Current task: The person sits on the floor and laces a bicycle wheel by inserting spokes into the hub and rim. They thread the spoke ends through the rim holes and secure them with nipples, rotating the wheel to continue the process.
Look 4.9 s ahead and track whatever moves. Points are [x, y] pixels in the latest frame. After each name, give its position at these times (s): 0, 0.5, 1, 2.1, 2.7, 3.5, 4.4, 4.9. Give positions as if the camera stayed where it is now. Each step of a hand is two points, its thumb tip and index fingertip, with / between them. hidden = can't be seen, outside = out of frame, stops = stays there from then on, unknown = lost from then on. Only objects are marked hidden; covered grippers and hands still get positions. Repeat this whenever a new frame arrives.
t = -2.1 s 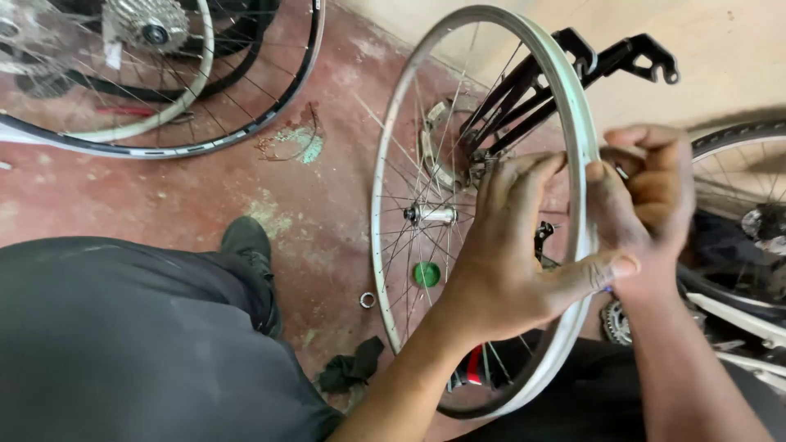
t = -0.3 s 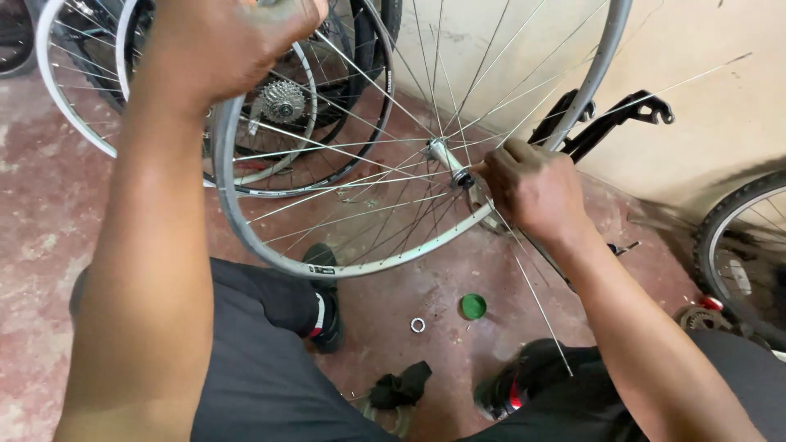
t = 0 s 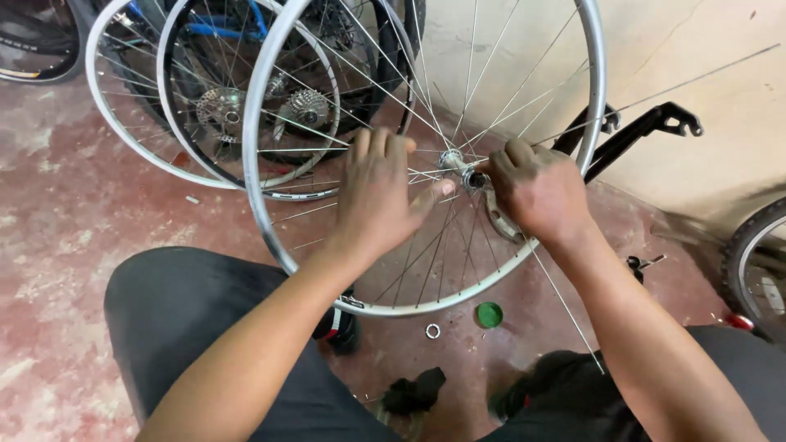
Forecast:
silver spoked bicycle wheel: [436, 141] [427, 195] [469, 174] [462, 163] [468, 166] [482, 180] [486, 191] [476, 182]
thin steel spoke: [639, 101] [563, 107] [575, 119] hidden hidden [605, 144] [610, 159] [602, 178]
left hand: [450, 179]/[414, 147] [453, 212]/[436, 198] [466, 230]/[449, 191] [449, 205]/[427, 206] [453, 187]/[430, 190] [465, 205]/[443, 199] [465, 217]/[444, 208] [453, 208]/[438, 194]
right hand: [491, 165]/[501, 167] [470, 190]/[480, 204] [474, 199]/[497, 205] [463, 262]/[474, 293] [487, 276]/[499, 313] [516, 215]/[514, 224] [565, 184]/[544, 200] [598, 177]/[585, 194]

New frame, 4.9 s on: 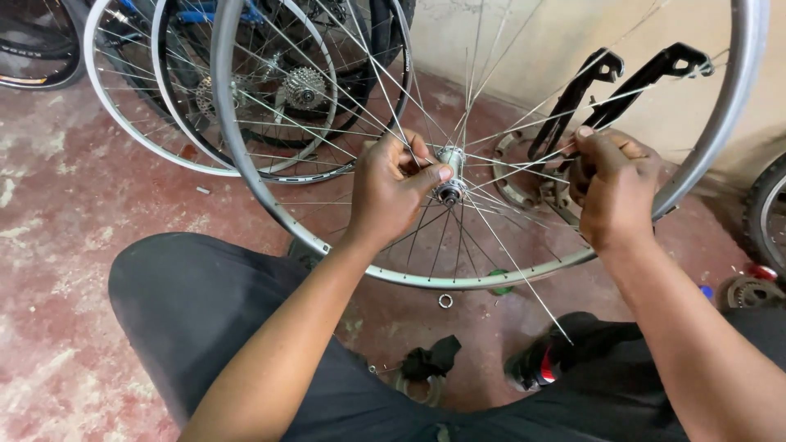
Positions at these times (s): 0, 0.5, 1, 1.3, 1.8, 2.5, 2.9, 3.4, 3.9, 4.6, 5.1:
silver spoked bicycle wheel: [467, 147] [470, 152] [472, 160] [423, 163] [474, 171] [482, 180] stops
thin steel spoke: [596, 133] [597, 131] [593, 140] [530, 134] [541, 118] [567, 127] [573, 121] [585, 130] [587, 128] [584, 125] [578, 135]
left hand: [444, 176]/[427, 162] [442, 184]/[426, 169] [451, 194]/[436, 182] [440, 193]/[425, 185] [469, 200]/[450, 190] [464, 186]/[436, 175] [471, 192]/[442, 182] [478, 197]/[447, 186] stops
right hand: [592, 132]/[579, 150] [671, 98]/[590, 137] [660, 74]/[623, 134] [542, 124]/[522, 164] [502, 167]/[500, 193] [502, 181]/[498, 199] [522, 188]/[495, 181] [504, 177]/[500, 203] [502, 182]/[498, 189] [501, 180]/[499, 183] [505, 171]/[509, 181]

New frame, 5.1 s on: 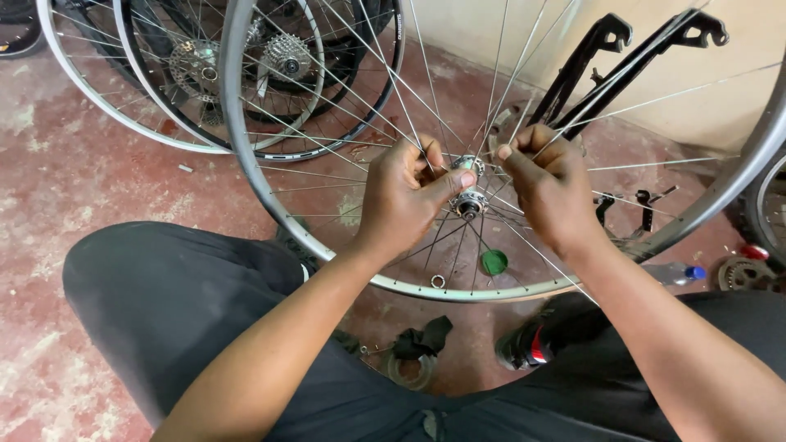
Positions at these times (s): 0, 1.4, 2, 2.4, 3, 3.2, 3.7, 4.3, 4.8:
silver spoked bicycle wheel: [481, 157] [475, 155] [482, 160] [478, 149] [494, 129] [491, 124] [527, 97] [510, 95] [466, 105]
thin steel spoke: [583, 110] [529, 85] [494, 85] [487, 75] [487, 48] [485, 43] [474, 47] [444, 76] [420, 83]
left hand: [471, 176]/[440, 168] [466, 168]/[434, 159] [473, 178]/[440, 167] [474, 177]/[437, 167] [479, 184]/[454, 166] [466, 179]/[455, 165] [364, 17]/outside [334, 18]/outside [329, 77]/[306, 68]
right hand: [503, 150]/[508, 160] [505, 139]/[481, 126] [504, 128]/[476, 133] [486, 121]/[478, 147] [500, 95]/[496, 141] [504, 89]/[502, 136] [505, 94]/[514, 128] [472, 113]/[491, 157] [448, 123]/[469, 167]

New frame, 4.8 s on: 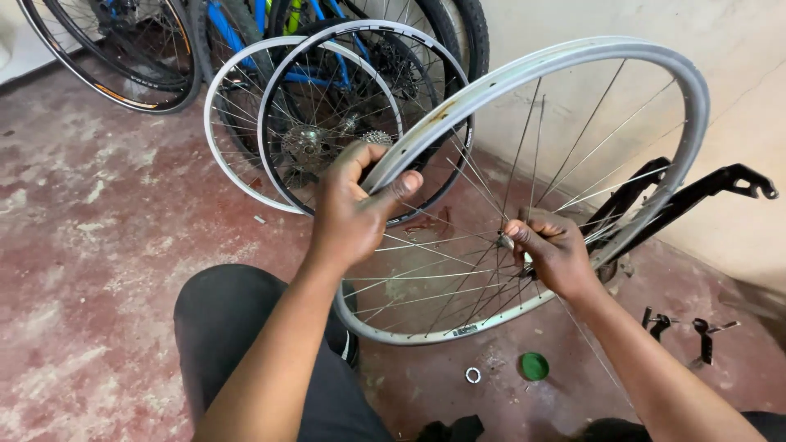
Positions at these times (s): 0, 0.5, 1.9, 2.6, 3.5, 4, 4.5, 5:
silver spoked bicycle wheel: [518, 215] [512, 225] [480, 271] [485, 280] [491, 291] [497, 273] [513, 268] [510, 271]
thin steel spoke: [481, 190] [474, 209] hidden hidden hidden hidden hidden hidden
left hand: [420, 179]/[403, 169] [432, 192]/[420, 185] [493, 277]/[505, 236] [499, 294]/[518, 256] [514, 306]/[532, 268] [524, 313]/[536, 274] [526, 313]/[544, 269] [509, 311]/[537, 270]
right hand: [500, 225]/[513, 262] [503, 233]/[523, 260] [492, 268]/[500, 284] [501, 277]/[503, 284] [559, 275]/[550, 274] [569, 279]/[550, 278] [570, 282]/[564, 275] [566, 273]/[558, 275]

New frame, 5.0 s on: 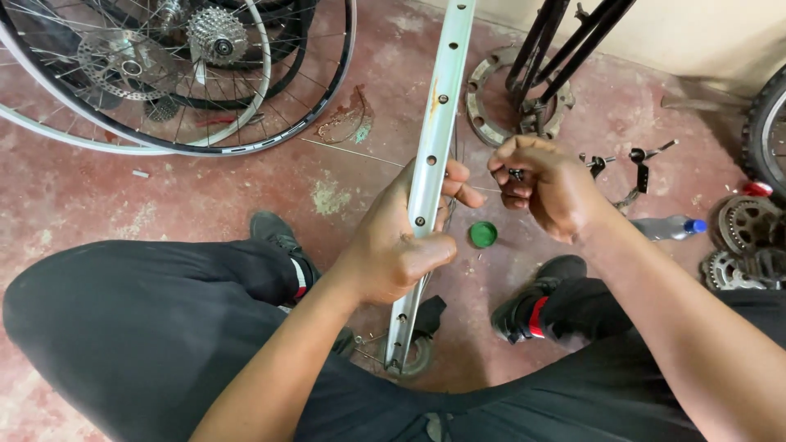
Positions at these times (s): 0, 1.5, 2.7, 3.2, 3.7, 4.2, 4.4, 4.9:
silver spoked bicycle wheel: [427, 190] [431, 198] [443, 189] [436, 191] [426, 196] [430, 202] [419, 197] [393, 203]
thin metal nipple tool: hidden hidden hidden hidden hidden [506, 170] [504, 169] [490, 175]
left hand: [437, 245]/[462, 177] [443, 241]/[460, 150] [453, 259]/[479, 189] [453, 264]/[475, 193] [465, 281]/[483, 200] [466, 282]/[482, 204] [455, 261]/[468, 155] [438, 232]/[441, 157]
right hand: [508, 157]/[499, 163] [455, 189]/[450, 192] [528, 161]/[503, 151] [520, 167]/[519, 167] [510, 177]/[500, 169] [523, 177]/[522, 163] [521, 179]/[515, 162] [503, 181]/[495, 174]

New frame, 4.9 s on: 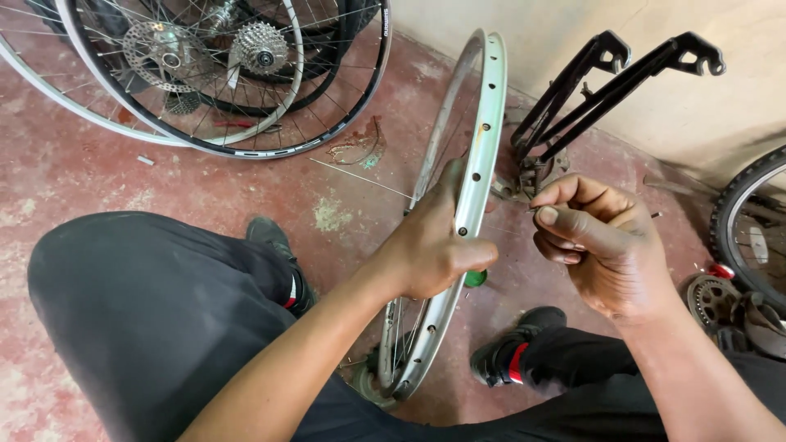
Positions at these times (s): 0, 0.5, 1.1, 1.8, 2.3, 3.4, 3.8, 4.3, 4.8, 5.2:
silver spoked bicycle wheel: [442, 219] [448, 222] [447, 225] [441, 223] [443, 222] [448, 216] [447, 205] [449, 196] [456, 182] [468, 179]
thin metal nipple tool: [538, 207] [505, 206] hidden hidden [534, 232] hidden hidden hidden [482, 152] [492, 134]
left hand: [485, 252]/[492, 184] [503, 279]/[506, 204] [513, 286]/[511, 214] [515, 281]/[505, 214] [519, 280]/[512, 216] [467, 256]/[491, 195] [449, 253]/[486, 187] [476, 215]/[476, 160] [446, 119]/[447, 134] [455, 115]/[444, 129]
right hand: [549, 215]/[543, 208] [518, 222]/[509, 210] [506, 229]/[500, 229] [509, 222]/[501, 210] [509, 217]/[507, 212] [478, 187]/[473, 204] [459, 179]/[454, 196] [458, 173]/[470, 183] [450, 163]/[479, 173] [447, 158]/[480, 172]

